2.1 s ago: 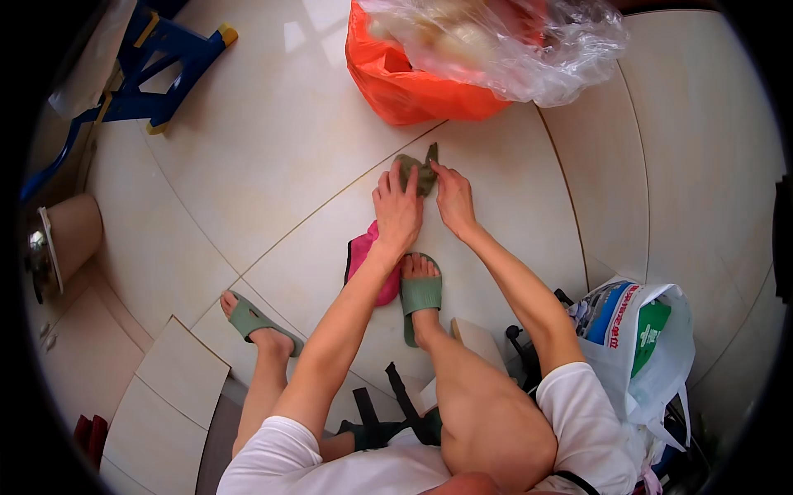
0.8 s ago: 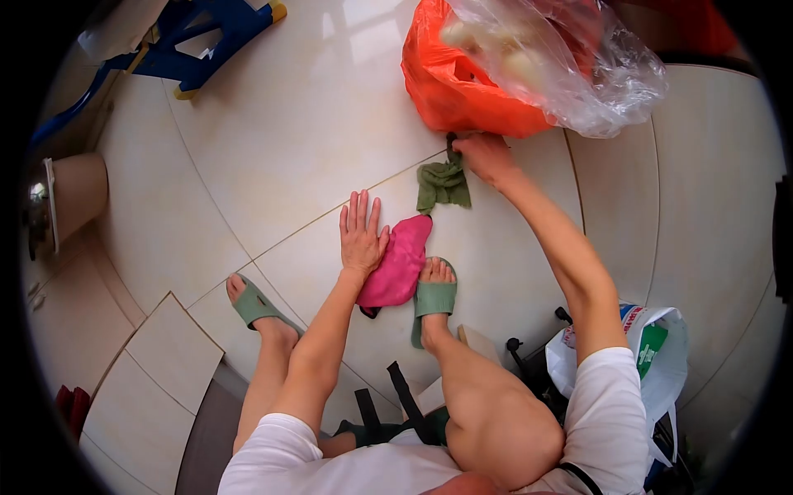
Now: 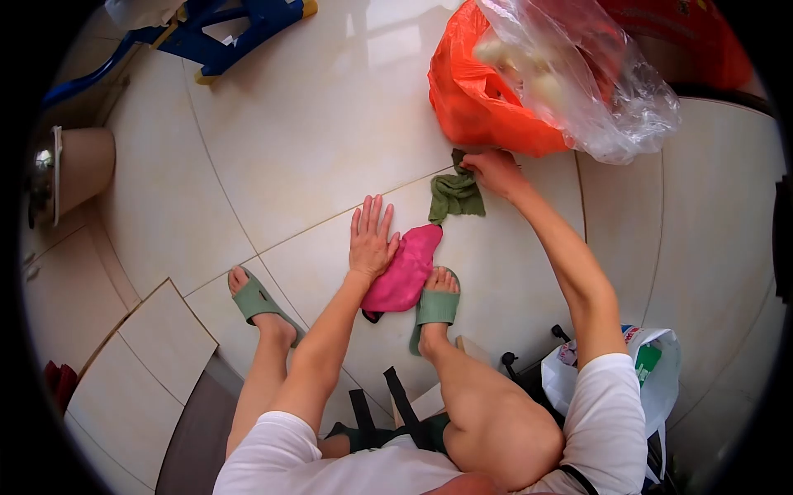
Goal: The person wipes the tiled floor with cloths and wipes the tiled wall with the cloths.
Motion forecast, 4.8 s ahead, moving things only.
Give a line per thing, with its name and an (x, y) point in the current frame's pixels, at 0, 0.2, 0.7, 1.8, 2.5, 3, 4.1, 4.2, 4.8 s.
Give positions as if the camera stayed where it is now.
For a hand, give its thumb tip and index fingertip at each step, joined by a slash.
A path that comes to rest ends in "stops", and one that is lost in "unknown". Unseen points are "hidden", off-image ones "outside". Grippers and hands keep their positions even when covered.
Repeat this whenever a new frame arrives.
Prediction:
green cloth: (456, 194) (438, 198) (447, 195) (447, 184) (430, 190) (445, 175) (440, 174) stops
right hand: (477, 168)/(465, 164) (444, 181)/(438, 179) (460, 169)/(461, 169) (484, 163)/(482, 161) (469, 175)/(467, 173) (491, 154)/(490, 152) (451, 190)/(440, 192) (457, 190)/(445, 192) (465, 176)/(453, 178)

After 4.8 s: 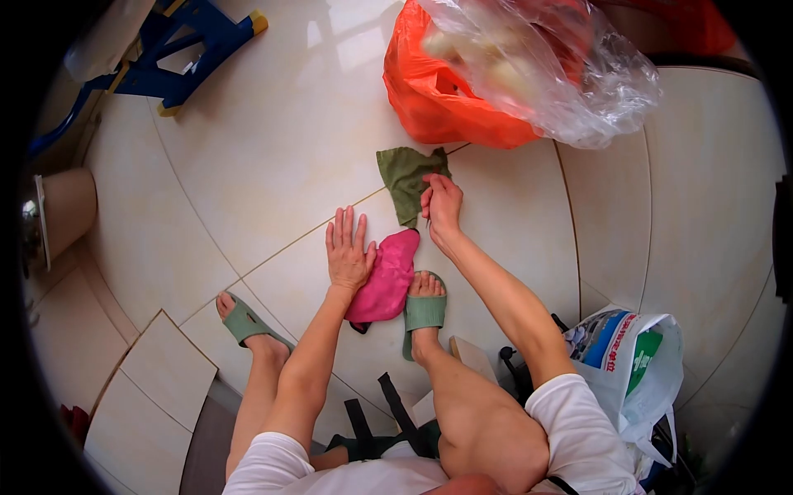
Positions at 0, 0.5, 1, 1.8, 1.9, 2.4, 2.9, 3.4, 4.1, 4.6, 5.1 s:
green cloth: (408, 177) (408, 174) (410, 172) (443, 168) (449, 168) (493, 143) (489, 145) (498, 144) (453, 157) (456, 164) (447, 165)
thin metal tool: (429, 215) hidden hidden hidden hidden hidden hidden hidden (451, 199) hidden hidden
right hand: (435, 176)/(423, 180) (438, 168)/(427, 169) (445, 161)/(433, 162) (485, 131)/(473, 134) (494, 128)/(480, 130) (531, 110)/(528, 110) (517, 112)/(512, 113) (521, 105)/(518, 105) (455, 159)/(444, 169) (480, 163)/(466, 174) (477, 144)/(468, 146)

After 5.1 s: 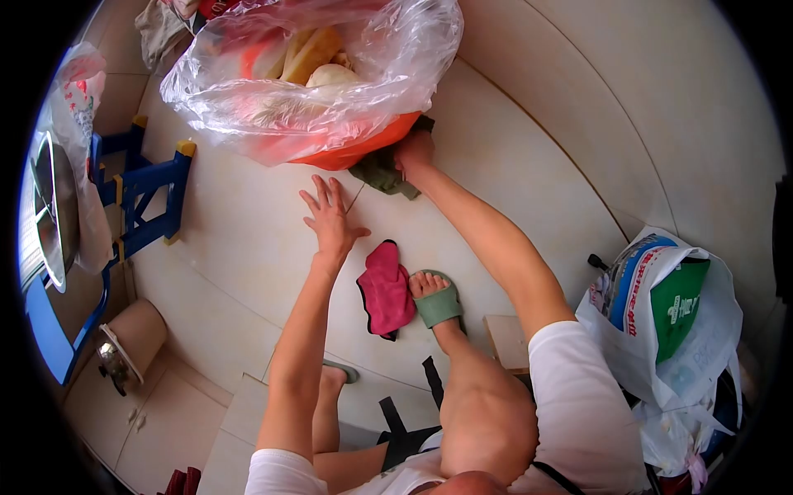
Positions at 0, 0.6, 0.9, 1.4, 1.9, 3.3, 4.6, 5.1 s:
green cloth: (385, 171) (386, 172) (395, 165) (406, 156) (434, 126) (427, 138) (367, 188) (356, 190)
thin metal tool: hidden hidden hidden hidden hidden hidden (412, 211) (390, 209)
right hand: (401, 136)/(393, 143) (397, 130)/(392, 142) (402, 110)/(407, 110) (407, 98)/(413, 107) (438, 71)/(436, 76) (407, 99)/(409, 99) (400, 177)/(394, 196) (383, 163)/(374, 180)

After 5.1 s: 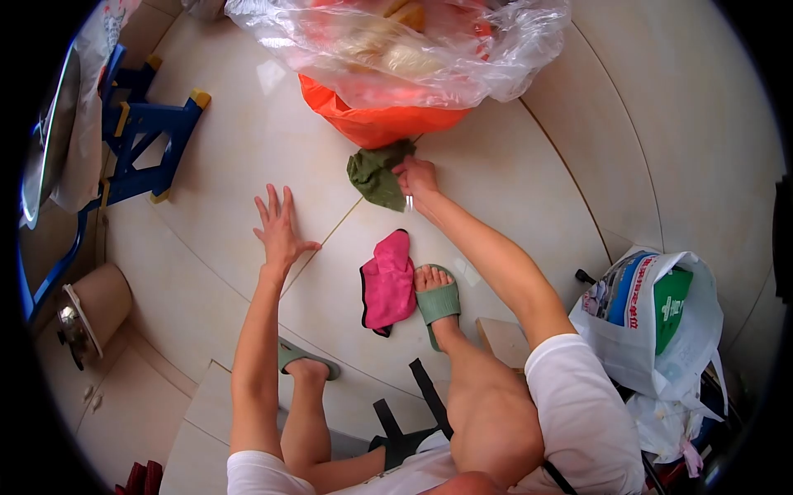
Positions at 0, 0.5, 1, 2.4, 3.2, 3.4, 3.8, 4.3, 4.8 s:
green cloth: (378, 173) (386, 171) (378, 170) (479, 83) (541, 68) (543, 80) (525, 65) (562, 13) (598, 116)
thin metal tool: (409, 198) (417, 164) (400, 192) hidden hidden hidden hidden hidden hidden
right hand: (410, 152)/(398, 167) (425, 127)/(415, 135) (405, 152)/(395, 161) (458, 94)/(458, 82) (556, 94)/(554, 84) (560, 109)/(552, 83) (532, 86)/(525, 62) (600, 84)/(586, 37) (615, 148)/(605, 115)

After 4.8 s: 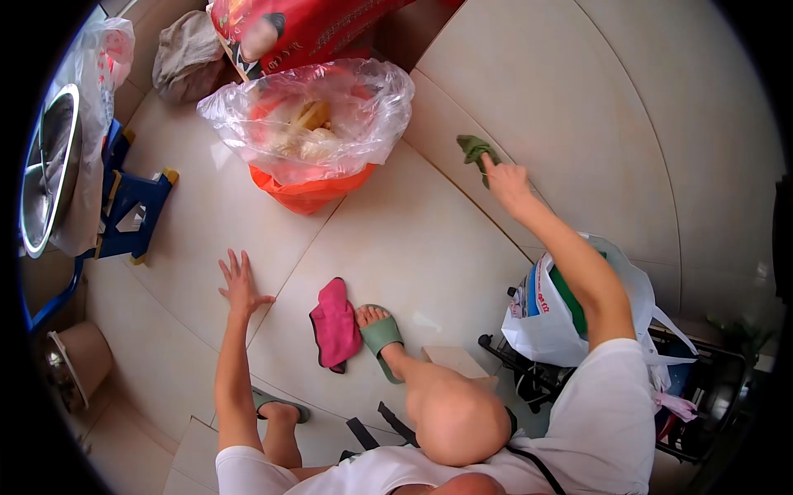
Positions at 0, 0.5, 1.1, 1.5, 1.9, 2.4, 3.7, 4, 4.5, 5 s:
green cloth: (477, 153) (570, 93) (486, 95) (664, 25) (739, 189) hidden (736, 263) hidden (758, 310) (757, 307)
thin metal tool: hidden hidden (503, 116) (555, 163) (617, 236) (678, 352) (676, 437) (670, 449) (657, 460) (662, 453)
right hand: (498, 174)/(485, 150) (608, 139)/(604, 94) (520, 127)/(507, 86) (689, 89)/(684, 36) (720, 202)/(732, 193) (699, 330)/(699, 300) (696, 413)/(698, 408) (680, 439)/(684, 435) (668, 453)/(671, 449) (674, 444)/(675, 442)

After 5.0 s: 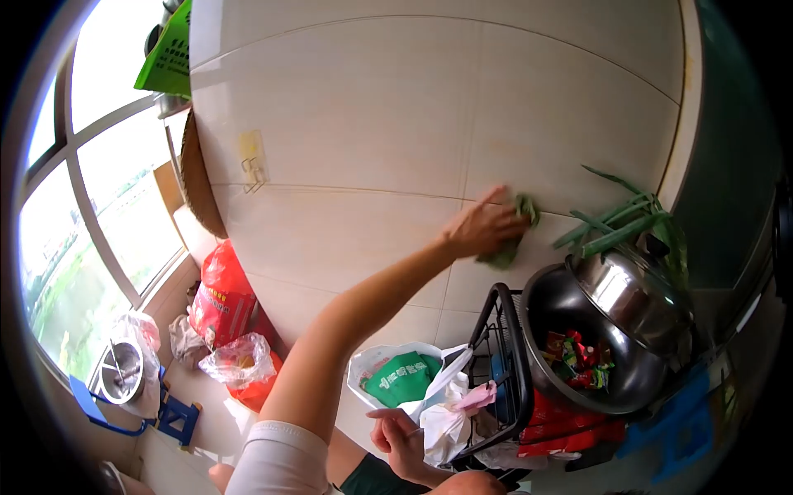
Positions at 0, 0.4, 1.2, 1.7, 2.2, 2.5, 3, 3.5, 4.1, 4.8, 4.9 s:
green cloth: (513, 228) (343, 118) (232, 149) (226, 153) (288, 295) (252, 222) (369, 311) (423, 278) (391, 299) (333, 405) (325, 404)
thin metal tool: (406, 437) (388, 435) (302, 385) (282, 342) (309, 397) (321, 393) (341, 402) (360, 410) (359, 415) (336, 418) (335, 414)
left hand: (500, 240)/(529, 224) (356, 131)/(334, 96) (233, 164)/(224, 132) (230, 163)/(220, 132) (296, 295)/(274, 285) (268, 225)/(243, 206) (355, 317)/(372, 313) (412, 293)/(429, 278) (380, 311)/(392, 303) (331, 398)/(331, 398) (321, 400)/(323, 402)
right hand: (386, 420)/(370, 415) (364, 418)/(351, 414) (285, 370)/(279, 360) (269, 327)/(263, 323) (298, 383)/(291, 382) (312, 379)/(303, 376) (335, 387)/(326, 382) (350, 400)/(338, 396) (346, 408)/(335, 409) (328, 409)/(329, 406) (324, 408)/(330, 406)

